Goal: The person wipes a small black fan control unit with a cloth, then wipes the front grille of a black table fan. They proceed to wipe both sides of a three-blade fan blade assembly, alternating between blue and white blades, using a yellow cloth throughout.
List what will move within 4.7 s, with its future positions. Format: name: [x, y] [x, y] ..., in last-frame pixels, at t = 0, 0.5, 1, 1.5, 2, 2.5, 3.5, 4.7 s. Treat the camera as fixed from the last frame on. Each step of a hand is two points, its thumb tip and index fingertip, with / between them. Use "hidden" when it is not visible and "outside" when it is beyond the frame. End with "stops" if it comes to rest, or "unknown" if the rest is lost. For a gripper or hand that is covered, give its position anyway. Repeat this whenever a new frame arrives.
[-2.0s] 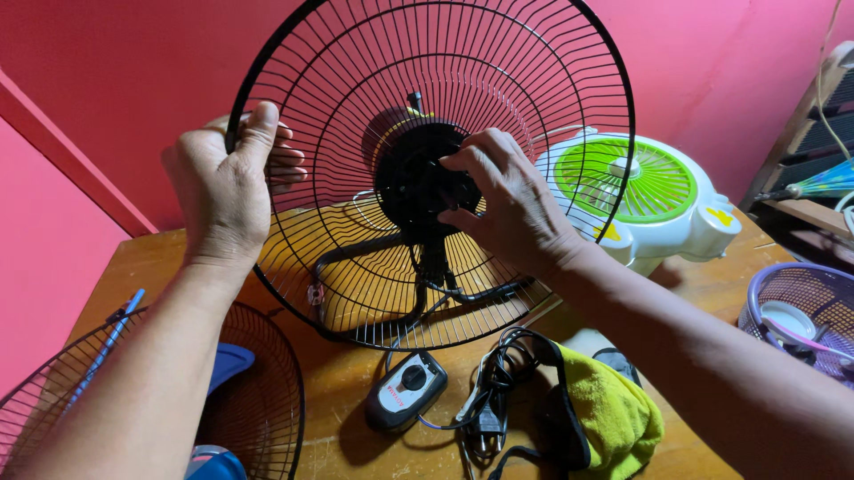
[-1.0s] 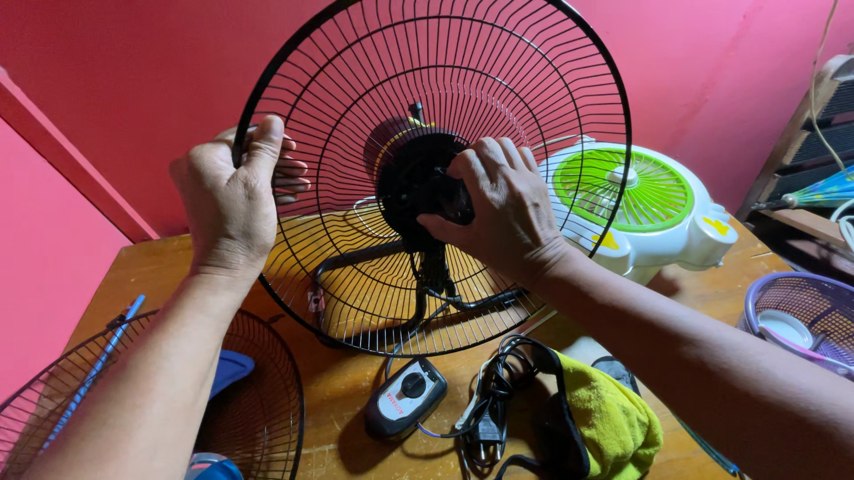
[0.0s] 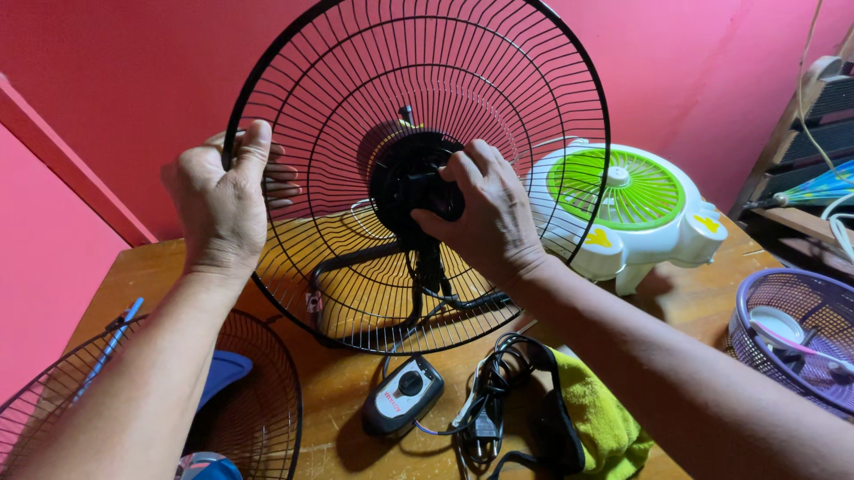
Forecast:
blue and silver three-blade fan propeller: [198, 417] [198, 417] [198, 417] [198, 417] [148, 478] [159, 466] [107, 456] outside
yellow and grey cloth: [590, 421] [590, 421] [590, 421] [590, 421] [590, 421] [590, 421] [618, 403] [645, 460]
left hand: [258, 117]/[275, 146] [246, 117]/[267, 144] [254, 121]/[267, 149] [223, 202]/[225, 190] [171, 456]/[127, 446] [199, 431]/[129, 435] [136, 413]/[50, 391] outside/[543, 397]
right hand: [422, 218]/[451, 176] [428, 224]/[432, 164] [411, 211]/[454, 177] [415, 216]/[456, 179] [464, 373]/[470, 362] [457, 422]/[462, 409] [654, 387]/[661, 377] [639, 438]/[661, 396]

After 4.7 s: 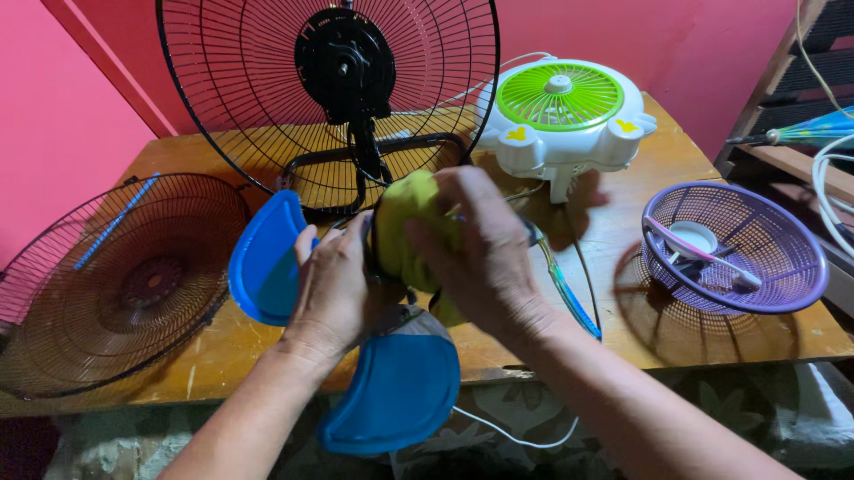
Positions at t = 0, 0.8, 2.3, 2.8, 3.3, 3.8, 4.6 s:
blue and silver three-blade fan propeller: [374, 296] [378, 265] [400, 262] [391, 261] [406, 264] [432, 280] [402, 265]
yellow and grey cloth: [420, 237] [520, 248] [492, 296] [512, 304] [510, 236] [446, 214] [549, 228]
left hand: [407, 286]/[383, 211] [391, 264]/[384, 210] [386, 273]/[384, 274] [394, 274]/[373, 263] [409, 283]/[393, 259] [440, 299]/[430, 261] [406, 271]/[408, 254]
right hand: [428, 230]/[447, 198] [517, 199]/[529, 185] [493, 239]/[483, 236] [472, 262]/[479, 250] [485, 241]/[493, 202] [441, 252]/[442, 203] [540, 190]/[546, 175]

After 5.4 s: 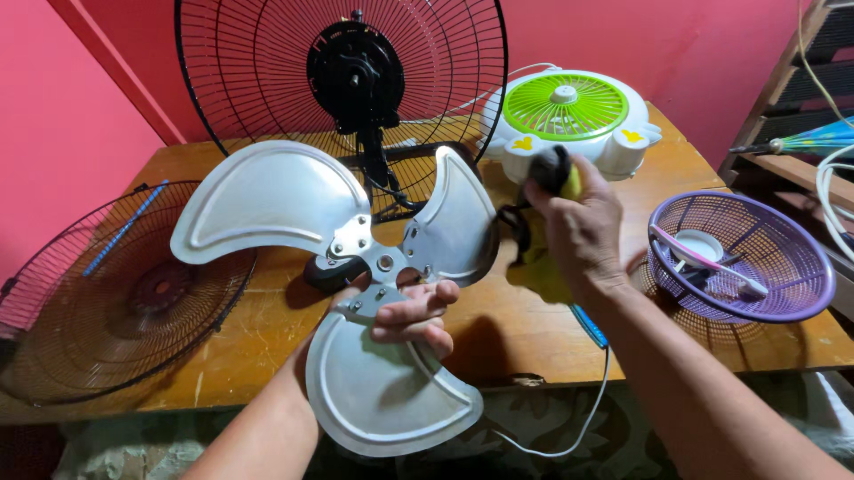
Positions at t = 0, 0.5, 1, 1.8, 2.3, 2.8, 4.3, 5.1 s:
blue and silver three-blade fan propeller: [384, 264] [370, 275] [374, 282] [374, 283] [387, 276] [384, 260] [317, 249] [342, 243]
yellow and grey cloth: [544, 227] [527, 232] [456, 250] [451, 255] [448, 254] [592, 207] [515, 319] [466, 295]
left hand: [403, 271]/[443, 292] [395, 287]/[419, 305] [396, 310]/[430, 319] [382, 289]/[429, 314] [404, 286]/[442, 319] [343, 246]/[370, 266] [294, 240]/[325, 243] [318, 238]/[325, 242]
right hand: [520, 187]/[533, 167] [499, 190]/[512, 177] [461, 243]/[456, 202] [435, 284]/[431, 250] [450, 248]/[453, 225] [635, 112]/[615, 122] [511, 268]/[500, 250] [458, 206]/[403, 244]

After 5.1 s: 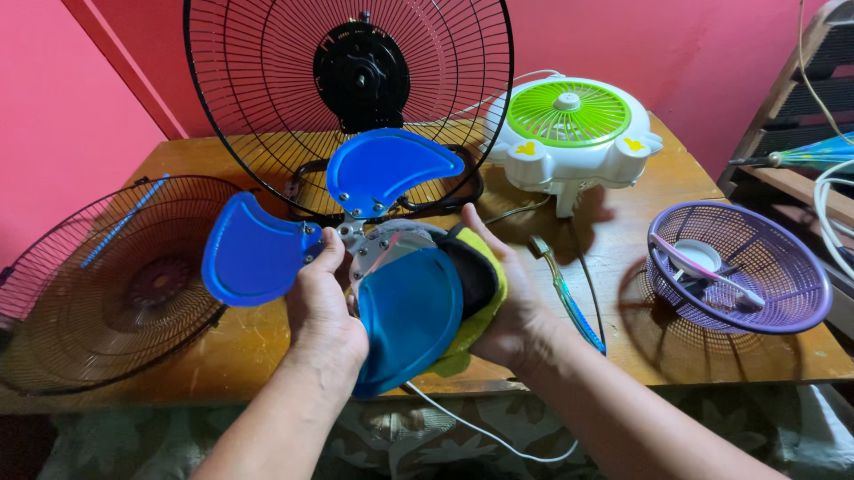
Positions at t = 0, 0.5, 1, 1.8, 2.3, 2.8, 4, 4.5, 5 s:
blue and silver three-blade fan propeller: [350, 237] [344, 237] [344, 240] [339, 238] [357, 250] [401, 271] [358, 251] [402, 258] [422, 250]
yellow and grey cloth: [475, 293] [460, 335] [456, 350] [469, 347] [503, 255] [477, 259] [470, 274] [496, 227] [537, 292]
left hand: [325, 231]/[332, 235] [342, 233]/[361, 238] [354, 230]/[353, 237] [351, 229]/[352, 229] [372, 246]/[379, 248] [420, 274]/[426, 287] [376, 250]/[385, 255] [405, 247]/[425, 268] [410, 269]/[414, 275]
right hand: [470, 203]/[413, 240] [414, 313]/[398, 286] [467, 231]/[410, 273] [466, 238]/[434, 259] [505, 212]/[492, 207] [461, 229]/[454, 238] [462, 258]/[470, 252] [456, 245]/[454, 203] [527, 219]/[524, 211]

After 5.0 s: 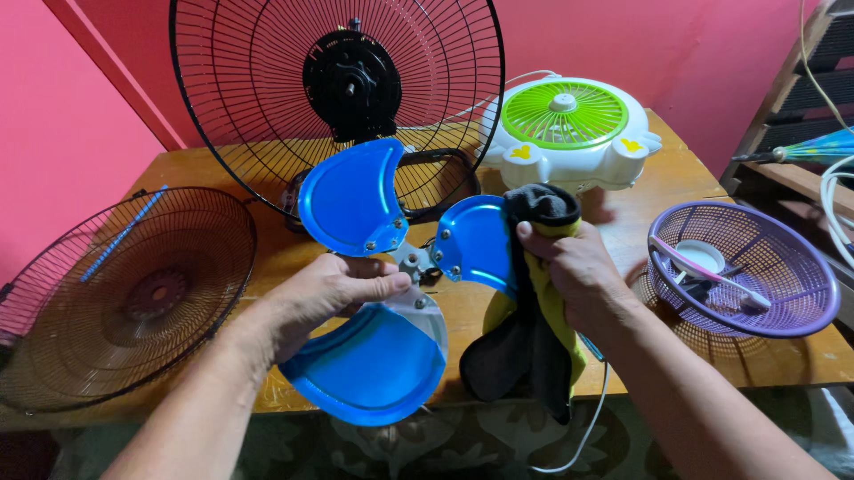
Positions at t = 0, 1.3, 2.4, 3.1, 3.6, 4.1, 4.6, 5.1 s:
blue and silver three-blade fan propeller: [412, 261] [467, 232] [455, 217] [464, 233] [485, 237] [473, 246] [490, 252] [475, 236]
yellow and grey cloth: [531, 300] [586, 326] [458, 320] [496, 301] [506, 328] [498, 305] [467, 326] [466, 325]
left hand: [399, 281]/[405, 286] [307, 240]/[387, 245] [302, 216]/[386, 219] [381, 214]/[412, 225] [402, 214]/[438, 232] [361, 195]/[438, 230] [330, 211]/[413, 234] [309, 196]/[391, 216]
right hand: [519, 227]/[517, 218] [615, 249]/[607, 252] [426, 368]/[395, 314] [478, 262]/[454, 216] [460, 261]/[475, 236] [482, 166]/[493, 190] [432, 332]/[392, 281] [454, 311]/[420, 256]

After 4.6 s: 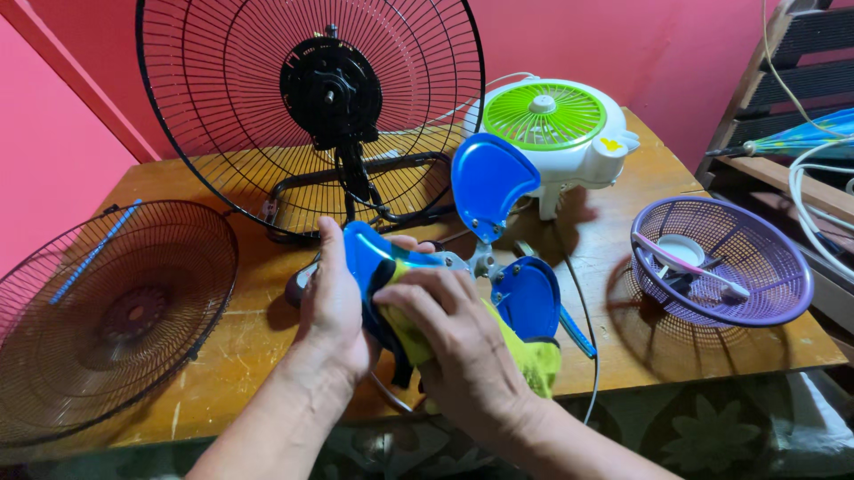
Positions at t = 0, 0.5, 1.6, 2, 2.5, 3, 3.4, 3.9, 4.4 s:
blue and silver three-blade fan propeller: [480, 259] [465, 243] [447, 264] [457, 268] [472, 252] [468, 249] [441, 224] [437, 239] [445, 248]
yellow and grey cloth: [460, 333] [459, 332] [423, 353] [419, 345] [457, 320] [453, 313] [435, 316] [429, 331] [434, 342]
left hand: [319, 222]/[403, 243] [297, 208]/[381, 225] [312, 217]/[387, 241] [332, 217]/[377, 243] [305, 222]/[383, 228] [304, 223]/[359, 223] [284, 218]/[361, 217] [280, 235]/[358, 237] [291, 238]/[372, 244]
right hand: [425, 341]/[384, 291] [447, 319]/[412, 265] [404, 304]/[385, 257] [402, 294]/[382, 248] [343, 293]/[331, 240] [381, 305]/[359, 244] [381, 347]/[362, 276] [347, 375]/[330, 303] [348, 372]/[343, 307]

